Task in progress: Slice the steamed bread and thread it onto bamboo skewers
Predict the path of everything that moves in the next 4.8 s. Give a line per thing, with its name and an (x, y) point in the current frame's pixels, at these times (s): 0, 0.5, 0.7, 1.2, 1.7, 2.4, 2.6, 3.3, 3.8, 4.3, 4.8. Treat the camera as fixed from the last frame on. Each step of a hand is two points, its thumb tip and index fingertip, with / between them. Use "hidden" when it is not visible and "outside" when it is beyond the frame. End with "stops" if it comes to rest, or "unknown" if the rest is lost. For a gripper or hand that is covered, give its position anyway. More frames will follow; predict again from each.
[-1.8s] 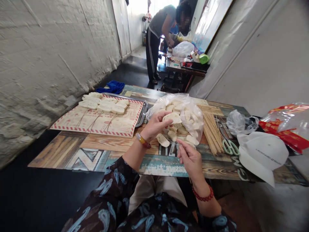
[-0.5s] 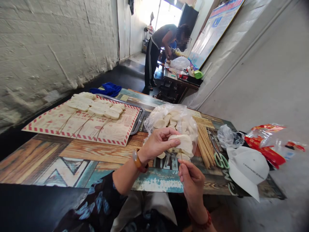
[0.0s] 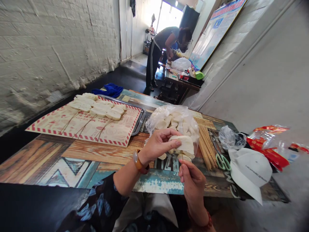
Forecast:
bamboo skewer: (183, 160) (182, 159) (182, 159) (182, 158) (180, 153) (185, 151) (184, 150) (188, 152) (191, 149) (181, 162) (180, 162)
steamed bread slice: (183, 144) (182, 143) (182, 143) (184, 146) (182, 142) (186, 141) (184, 141) (188, 142) (190, 140) (179, 151) (178, 151)
left hand: (184, 143)/(183, 140) (183, 141)/(182, 139) (183, 140)/(181, 140) (185, 142)/(181, 142) (184, 139)/(180, 140) (177, 120)/(178, 114) (176, 122)/(179, 113) (173, 123)/(177, 125) (183, 129)/(181, 122) (177, 126)/(174, 126) (176, 128)/(173, 126)
right hand: (182, 165)/(178, 161) (181, 164)/(177, 161) (180, 163)/(176, 160) (180, 159)/(175, 156) (181, 154)/(175, 154) (186, 155)/(180, 154) (187, 155)/(180, 154) (188, 156)/(182, 155) (192, 154)/(186, 153) (182, 166)/(177, 165) (179, 167)/(174, 165)

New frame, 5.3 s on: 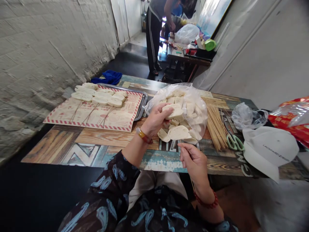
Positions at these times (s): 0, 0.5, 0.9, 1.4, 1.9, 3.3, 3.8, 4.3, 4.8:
steamed bread slice: (179, 133) (180, 133) (180, 132) (179, 131) (181, 131) (182, 134) (181, 133) (178, 125) (181, 129)
steamed bread slice: (173, 111) (173, 111) (175, 112) (176, 114) (180, 116) (181, 121) (180, 119) (177, 113) (180, 116)
left hand: (176, 109)/(175, 108) (176, 109)/(174, 108) (178, 111)/(177, 110) (180, 114)/(178, 112) (180, 113)/(181, 106) (185, 120)/(183, 123) (183, 116)/(184, 114) (183, 113)/(178, 112) (186, 116)/(182, 114)
right hand: (181, 148)/(177, 147) (181, 148)/(177, 147) (182, 147)/(177, 146) (181, 144)/(176, 144) (181, 145)/(177, 143) (181, 142)/(177, 145) stops

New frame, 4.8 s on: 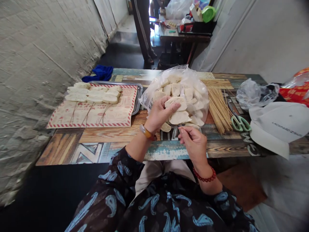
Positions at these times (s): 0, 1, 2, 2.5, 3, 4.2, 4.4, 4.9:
bamboo skewer: (182, 130) (199, 128) (198, 130) (199, 131) (187, 135) (183, 134) stops
steamed bread slice: (180, 118) (198, 118) (196, 120) (197, 121) (184, 125) (179, 125) stops
steamed bread slice: (176, 104) (195, 104) (194, 105) (194, 106) (179, 113) (173, 114) stops
small steamed bread slice: (166, 128) (166, 128) (165, 126) (170, 97) (162, 94) (162, 97) (162, 97) (163, 99)
left hand: (182, 103)/(178, 101) (174, 112)/(173, 111) (161, 127)/(166, 125) (169, 98)/(172, 99) (161, 95)/(163, 91) (163, 97)/(166, 94) (164, 96)/(167, 94) (166, 99)/(168, 97)
right hand: (181, 129)/(178, 130) (198, 130)/(195, 127) (197, 131)/(194, 127) (199, 133)/(195, 130) (188, 136)/(185, 133) (184, 136)/(181, 133) stops

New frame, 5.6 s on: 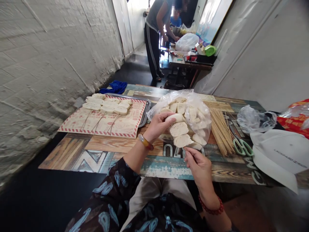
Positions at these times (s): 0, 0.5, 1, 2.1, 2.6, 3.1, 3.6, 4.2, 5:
bamboo skewer: (185, 150) (186, 149) (185, 149) (183, 146) (180, 143) (175, 144) (176, 141) (174, 143) (173, 142)
steamed bread slice: (183, 141) (184, 142) (184, 142) (182, 139) (179, 135) (175, 137) (176, 134) (174, 135) (173, 135)
steamed bread slice: (179, 130) (180, 131) (180, 131) (180, 128) (177, 125) (174, 125) stops
small steamed bread slice: (175, 119) (176, 119) (175, 119) (179, 117) (173, 115) stops
left hand: (177, 119)/(178, 116) (178, 119)/(179, 113) (178, 119)/(179, 116) (172, 114)/(175, 108) (181, 124)/(182, 119) (181, 123)/(179, 118) (175, 114)/(180, 116) (182, 121)/(179, 119) (182, 122)/(179, 119)
right hand: (186, 152)/(182, 149) (187, 153)/(184, 149) (186, 152)/(183, 149) (184, 147)/(181, 147) (180, 143)/(178, 144) (174, 147)/(170, 148) (175, 145)/(172, 145) (173, 145)/(170, 147) (171, 143)/(169, 147)

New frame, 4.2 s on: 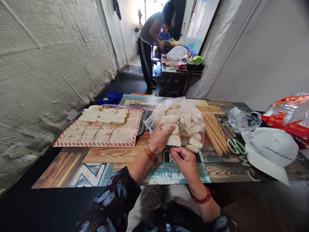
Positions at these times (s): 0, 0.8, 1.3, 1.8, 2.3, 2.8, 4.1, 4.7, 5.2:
bamboo skewer: (173, 148) (172, 147) (173, 147) (172, 149) (172, 151) (181, 144) (123, 132) (126, 127) (130, 126)
steamed bread slice: (172, 140) (172, 140) (172, 140) (170, 143) (172, 145) (179, 138) (127, 126) (129, 122) (132, 119)
steamed bread slice: (170, 130) (171, 129) (172, 129) (169, 132) (171, 134) (179, 126) (131, 120) (132, 117) (134, 113)
small steamed bread slice: (169, 120) (169, 120) (170, 119) (168, 123) (169, 125) (178, 117) (133, 116) (134, 113) (135, 109)
left hand: (178, 127)/(175, 124) (179, 128)/(175, 125) (172, 121)/(175, 124) (169, 120)/(169, 122) (172, 123)/(170, 125) (170, 120)/(171, 123) (123, 135)/(124, 139) (124, 130)/(125, 130) (130, 130)/(127, 129)
right hand: (172, 150)/(170, 152) (170, 148)/(168, 152) (171, 149)/(169, 152) (170, 151)/(168, 154) (170, 152)/(169, 155) (177, 146)/(175, 148) (148, 152)/(146, 147) (147, 154)/(144, 150) (147, 153)/(143, 150)

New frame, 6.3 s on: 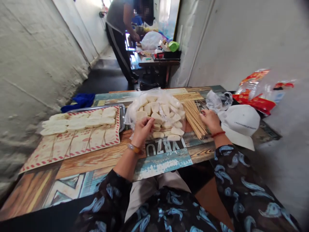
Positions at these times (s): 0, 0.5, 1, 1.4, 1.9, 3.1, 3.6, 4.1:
bamboo skewer: (198, 111) (199, 110) (168, 113) (161, 111) (165, 109) (166, 111) (159, 139) (159, 143)
steamed bread slice: hidden hidden (157, 120) (157, 121) (152, 116) (146, 117) (141, 115) (141, 117)
left hand: (155, 120)/(155, 123) (144, 115)/(146, 118) (152, 122)/(155, 113) (154, 124)/(155, 117) (157, 120)/(152, 117) (149, 117)/(146, 116) (142, 115)/(141, 112) (141, 115)/(142, 115)
right hand: (201, 114)/(199, 112) (202, 112)/(203, 114) (171, 121)/(170, 118) (164, 120)/(163, 120) (165, 119)/(162, 119) (168, 119)/(164, 119) (159, 145)/(156, 142) (159, 147)/(154, 142)

